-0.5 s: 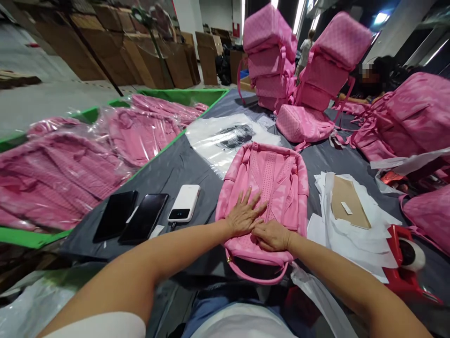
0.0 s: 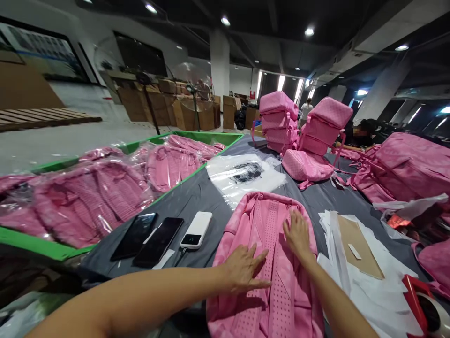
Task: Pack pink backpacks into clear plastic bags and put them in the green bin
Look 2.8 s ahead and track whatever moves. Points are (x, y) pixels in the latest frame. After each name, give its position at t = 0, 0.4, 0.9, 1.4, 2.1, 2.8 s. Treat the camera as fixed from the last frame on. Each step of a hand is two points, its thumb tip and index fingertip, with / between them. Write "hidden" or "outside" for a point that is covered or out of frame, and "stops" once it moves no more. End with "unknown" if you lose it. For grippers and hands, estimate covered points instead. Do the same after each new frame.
pink backpack: (266, 268) (272, 243) (272, 233) (265, 227) (268, 253) (268, 253)
clear plastic bag: hidden hidden (246, 176) (243, 177) (259, 211) (251, 225)
left hand: (274, 284)/(267, 249) (282, 240)/(274, 219) (276, 235)/(274, 216) (278, 236)/(275, 218) (249, 230)/(247, 237) (217, 243)/(209, 232)
right hand: (283, 222)/(286, 212) (285, 203)/(284, 197) (251, 193)/(254, 194) (259, 171)/(259, 175) (253, 227)/(252, 231) (254, 201)/(253, 208)

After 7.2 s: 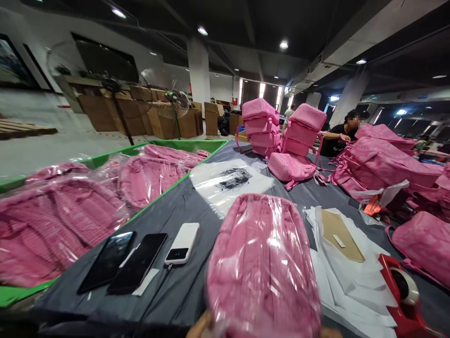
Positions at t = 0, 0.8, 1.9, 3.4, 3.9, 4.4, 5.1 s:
pink backpack: (262, 266) (271, 227) stops
clear plastic bag: (262, 266) (255, 238) (255, 238) hidden hidden (259, 255) (267, 251)
white paper strip: hidden (309, 327) outside hidden hidden hidden hidden
left hand: (219, 301)/(223, 296) (279, 313)/(291, 299) outside unknown
right hand: (310, 297)/(307, 296) outside/(310, 311) outside unknown

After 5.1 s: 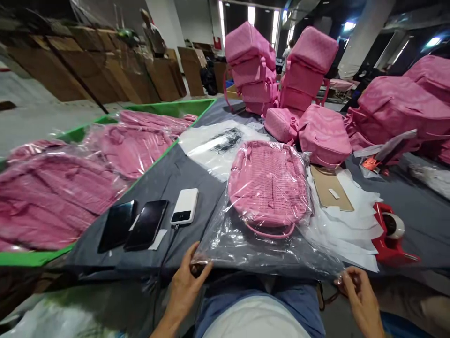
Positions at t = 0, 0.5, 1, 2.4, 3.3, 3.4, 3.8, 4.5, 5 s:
clear plastic bag: (267, 208) (273, 211) (273, 211) (268, 200) (271, 197) (271, 197) (268, 196) (262, 195) (263, 196)
left hand: (206, 259)/(197, 245) (178, 268)/(185, 257) (207, 238)/(204, 249) (219, 213)/(215, 209) (247, 209)/(242, 216) (248, 208)/(243, 217) (249, 210)/(244, 220) stops

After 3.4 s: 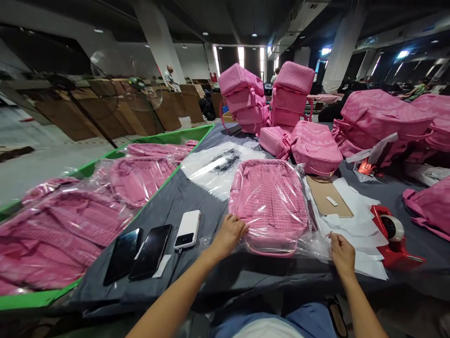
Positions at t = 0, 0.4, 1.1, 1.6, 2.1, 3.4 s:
piece of clear tape: hidden hidden hidden (417, 260) (405, 257) (285, 222)
right hand: (329, 231)/(326, 237) (337, 234)/(338, 239) (410, 245)/(407, 255) (424, 257)/(430, 267) (397, 258)/(392, 275) (282, 232)/(289, 224)

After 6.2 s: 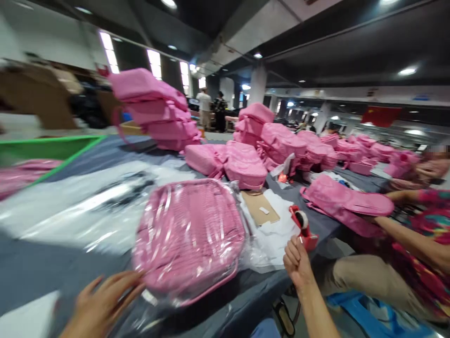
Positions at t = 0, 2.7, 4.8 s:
pink backpack: (190, 238) outside hidden
clear plastic bag: (191, 242) outside hidden
pink backpack: (245, 165) (245, 165) (200, 261)
left hand: (138, 279)/(151, 279) outside (119, 301)/(105, 287)
right hand: (296, 237)/(296, 250) outside/(49, 132) (249, 247)/(258, 258)

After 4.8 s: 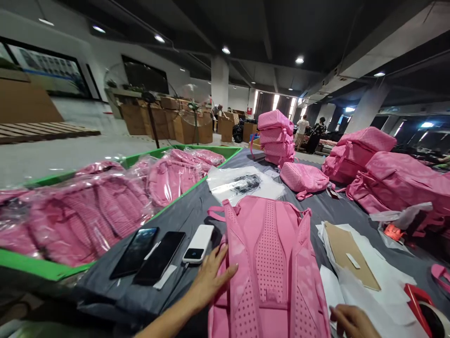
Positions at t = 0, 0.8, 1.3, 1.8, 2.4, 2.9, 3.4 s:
pink backpack: (269, 268) (270, 244) (268, 248) (267, 255) (268, 243) (274, 262) (271, 268)
left hand: (233, 256)/(228, 241) (240, 194)/(237, 190) (253, 183)/(248, 188) (266, 204)/(266, 198) unknown
right hand: (328, 297)/(337, 322) (243, 200)/(234, 193) (256, 291)/(250, 286) (312, 215)/(311, 219) (299, 230)/(303, 230) (312, 222)/(319, 229) (292, 204)/(295, 201)

